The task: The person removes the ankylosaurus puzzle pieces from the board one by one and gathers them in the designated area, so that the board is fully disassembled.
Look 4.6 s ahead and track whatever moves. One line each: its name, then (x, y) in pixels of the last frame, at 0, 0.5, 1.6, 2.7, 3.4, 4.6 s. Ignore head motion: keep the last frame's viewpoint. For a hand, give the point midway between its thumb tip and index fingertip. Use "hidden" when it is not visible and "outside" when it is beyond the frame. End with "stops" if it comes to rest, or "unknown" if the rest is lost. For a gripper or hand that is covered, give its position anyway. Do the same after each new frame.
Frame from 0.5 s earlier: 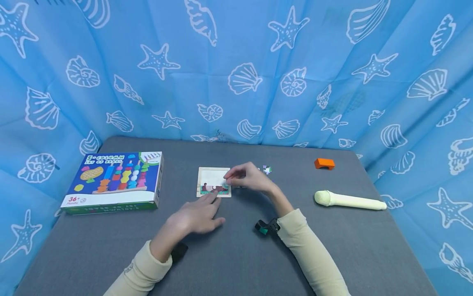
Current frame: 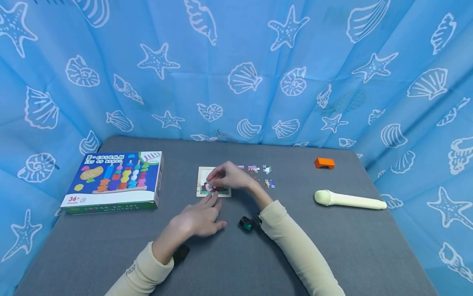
green and white corner puzzle piece: (204, 189) (205, 189) (229, 190) (242, 201) stops
right hand: (214, 183) (210, 185) (235, 184) (248, 195) (240, 192) (215, 189)

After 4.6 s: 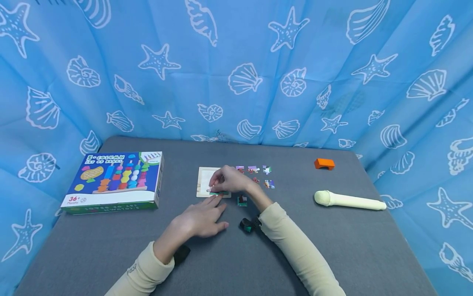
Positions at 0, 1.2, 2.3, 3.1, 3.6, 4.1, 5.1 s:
red and green edge puzzle piece: (214, 192) (236, 192) (259, 201) stops
green corner puzzle piece with red tail: (225, 193) (225, 193) (225, 193) (225, 193) (224, 189) (224, 189) (245, 190)
right hand: (215, 189) (240, 188) (262, 196) (240, 191) (231, 186) (230, 186) (252, 190)

